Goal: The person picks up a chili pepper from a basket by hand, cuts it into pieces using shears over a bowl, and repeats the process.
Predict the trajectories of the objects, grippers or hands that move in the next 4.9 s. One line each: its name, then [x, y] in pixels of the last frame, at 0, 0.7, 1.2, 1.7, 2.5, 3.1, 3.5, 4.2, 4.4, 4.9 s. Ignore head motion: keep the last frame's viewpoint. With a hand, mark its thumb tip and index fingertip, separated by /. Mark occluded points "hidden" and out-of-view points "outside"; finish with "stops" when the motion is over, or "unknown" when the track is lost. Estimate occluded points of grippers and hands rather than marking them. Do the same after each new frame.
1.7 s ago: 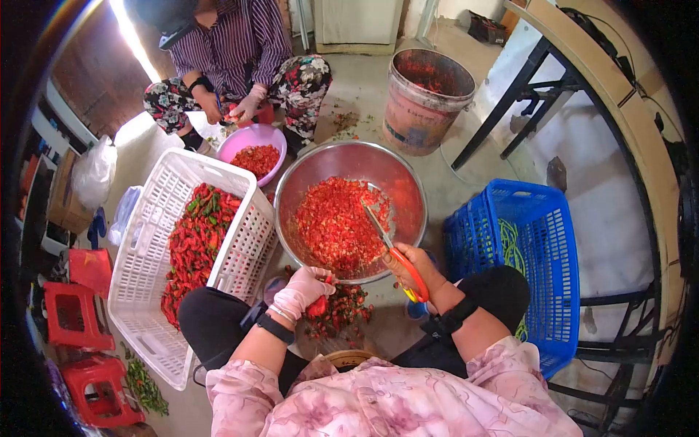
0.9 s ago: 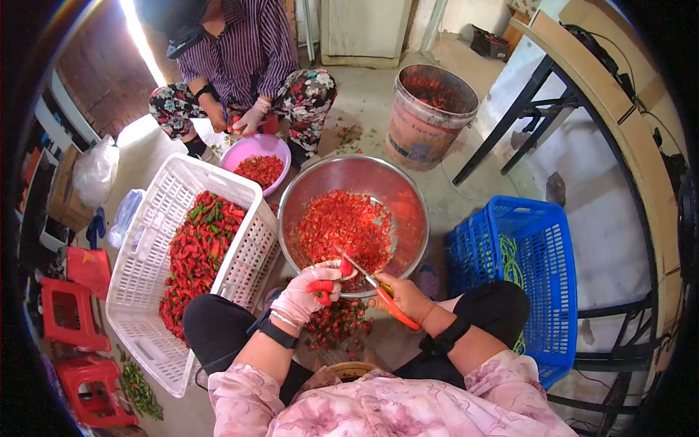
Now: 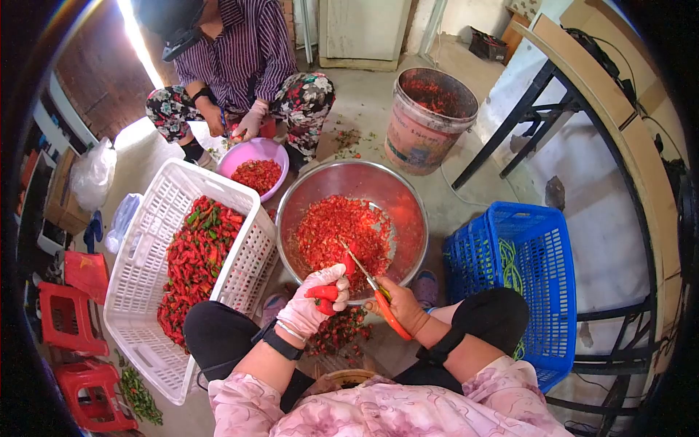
handful of red chili peppers: [325, 294] [331, 290] [341, 292] [339, 287] [336, 292] [332, 289] [333, 289] [328, 294] [335, 293] [326, 292]
right hand: [365, 307]/[371, 280] [368, 299]/[368, 284] [362, 310]/[373, 282] [366, 304]/[375, 285] [371, 297]/[378, 285] [373, 304]/[373, 286] [368, 307]/[376, 284] [371, 309]/[370, 292] [367, 308]/[369, 293] [374, 294]/[373, 281]

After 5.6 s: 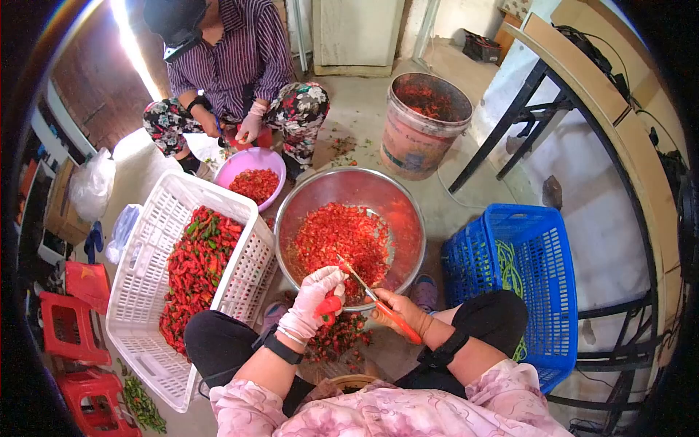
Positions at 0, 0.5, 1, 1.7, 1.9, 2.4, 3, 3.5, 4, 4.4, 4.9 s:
orange-handled shears: [377, 299] [376, 300] [379, 303] [380, 303] [378, 302] [379, 298] [381, 300] [400, 277] [376, 312] [378, 305] [379, 305]
handful of red chili peppers: [330, 304] [332, 302] [329, 305] [322, 305] [323, 303] [318, 303] [318, 303] [323, 332] [315, 295] [325, 296] [325, 292]
left hand: [339, 274]/[345, 278] [338, 273]/[343, 275] [337, 274]/[344, 282] [333, 276]/[337, 290] [332, 273]/[338, 289] [328, 271]/[332, 284] [331, 272]/[335, 284] [339, 311]/[339, 315] [315, 273]/[319, 279] [324, 274]/[328, 282] [321, 265]/[330, 274]
right hand: [367, 316]/[364, 301] [367, 314]/[367, 302] [373, 316]/[363, 305] [377, 316]/[361, 300] [374, 317]/[360, 300] [373, 313]/[364, 297] [376, 320]/[368, 297] [391, 282]/[388, 277] [370, 335]/[368, 296] [376, 320]/[375, 293] [375, 327]/[373, 299]

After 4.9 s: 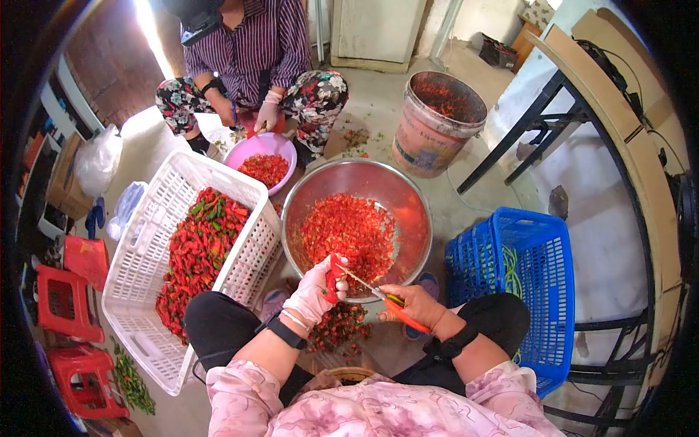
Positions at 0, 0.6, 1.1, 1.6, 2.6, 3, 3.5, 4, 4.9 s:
handful of red chili peppers: [332, 281] [335, 300] [335, 288] [339, 295] [341, 298] [337, 296] [338, 296] [341, 298] [344, 297]
left hand: [330, 254]/[339, 263] [342, 264]/[346, 269] [340, 260]/[348, 268] [351, 266]/[352, 275] [353, 268]/[353, 275] [349, 265]/[350, 272] [352, 264]/[356, 266] [349, 263]/[354, 270] [350, 269]/[355, 274]
right hand: [380, 320]/[379, 291] [376, 314]/[373, 298] [385, 305]/[382, 286] [374, 300]/[384, 279] [377, 304]/[386, 282] [379, 302]/[388, 280] [378, 301]/[377, 290] [373, 307]/[375, 292] [372, 312]/[380, 285]

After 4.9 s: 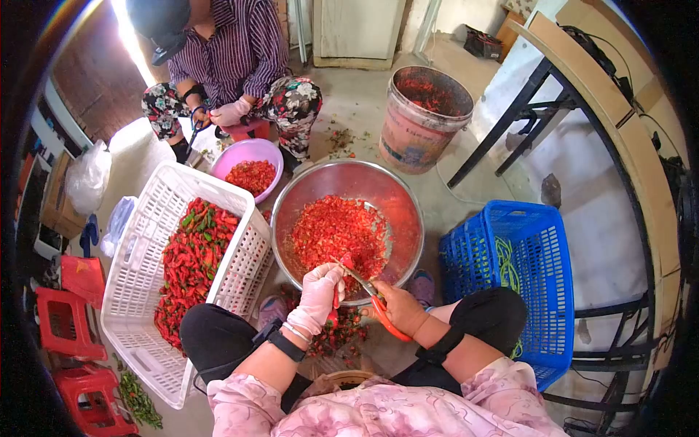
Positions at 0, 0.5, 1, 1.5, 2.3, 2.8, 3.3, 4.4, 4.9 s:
handful of red chili peppers: [335, 298] [333, 294] [330, 295] [325, 294] [322, 294] [326, 297] [332, 298] [314, 291] [312, 282]
left hand: [340, 269]/[345, 274] [337, 264]/[342, 270] [337, 265]/[341, 271] [332, 263]/[335, 269] [330, 260]/[331, 278] [332, 264]/[336, 281] [334, 265]/[340, 272] [314, 262]/[321, 268] [303, 255]/[307, 263]
right hand: [365, 311]/[372, 283] [371, 294]/[381, 268] [371, 306]/[372, 277] [371, 308]/[374, 281] [371, 310]/[375, 277] [371, 305]/[375, 273] [367, 309]/[374, 274] [370, 300]/[375, 275] [366, 324]/[361, 290]

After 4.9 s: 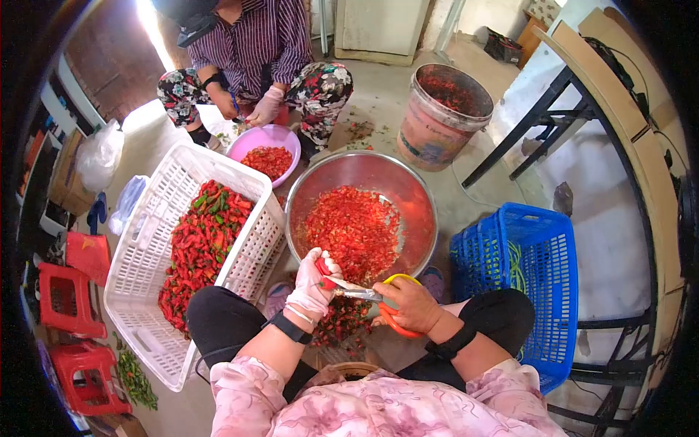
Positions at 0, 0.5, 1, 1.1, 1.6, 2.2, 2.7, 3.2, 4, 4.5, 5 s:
orange-handled shears: [379, 298] [399, 280] [404, 278] [402, 279] [392, 280] [400, 282] [399, 283] [398, 282] [394, 284] stops
handful of red chili peppers: [325, 274] [326, 273] [334, 263] [339, 261] [357, 278] [354, 281] [354, 281] [353, 287] stops
left hand: [318, 247]/[323, 255] [323, 238]/[331, 256] [335, 251]/[339, 258] [340, 252]/[344, 255] [363, 265]/[365, 271] [360, 263]/[366, 267] [360, 263]/[364, 266] [360, 263]/[365, 271] [358, 262]/[363, 266] [361, 262]/[366, 267] [356, 260]/[361, 263]
right hand: [378, 320]/[376, 285] [392, 300]/[400, 269] [396, 299]/[402, 267] [390, 296]/[392, 273] [381, 290]/[382, 275] [386, 295]/[394, 274] [386, 300]/[393, 272] [387, 300]/[395, 277] [383, 301]/[391, 277] [379, 307]/[387, 281] [381, 301]/[392, 274]

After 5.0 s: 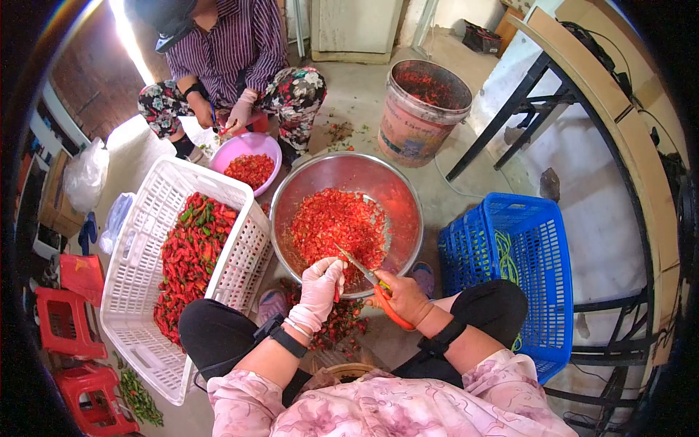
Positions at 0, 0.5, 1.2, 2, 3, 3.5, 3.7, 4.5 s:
orange-handled shears: [377, 285] [382, 289] [384, 274] [389, 275] [377, 280] stops
handful of red chili peppers: [337, 288] [333, 288] [326, 296] [321, 281] [339, 281] [343, 277] [341, 279] [337, 281]
left hand: [339, 262]/[345, 265] [337, 267]/[342, 276] [334, 269]/[336, 281] [321, 269]/[332, 259] [341, 268]/[344, 270] [346, 270]/[349, 273] [343, 270]/[347, 270] [340, 266]/[343, 265]
right hand: [368, 301]/[377, 274] [375, 313]/[375, 275] [373, 289]/[381, 270] [379, 287]/[381, 269] [366, 297]/[376, 269] stops

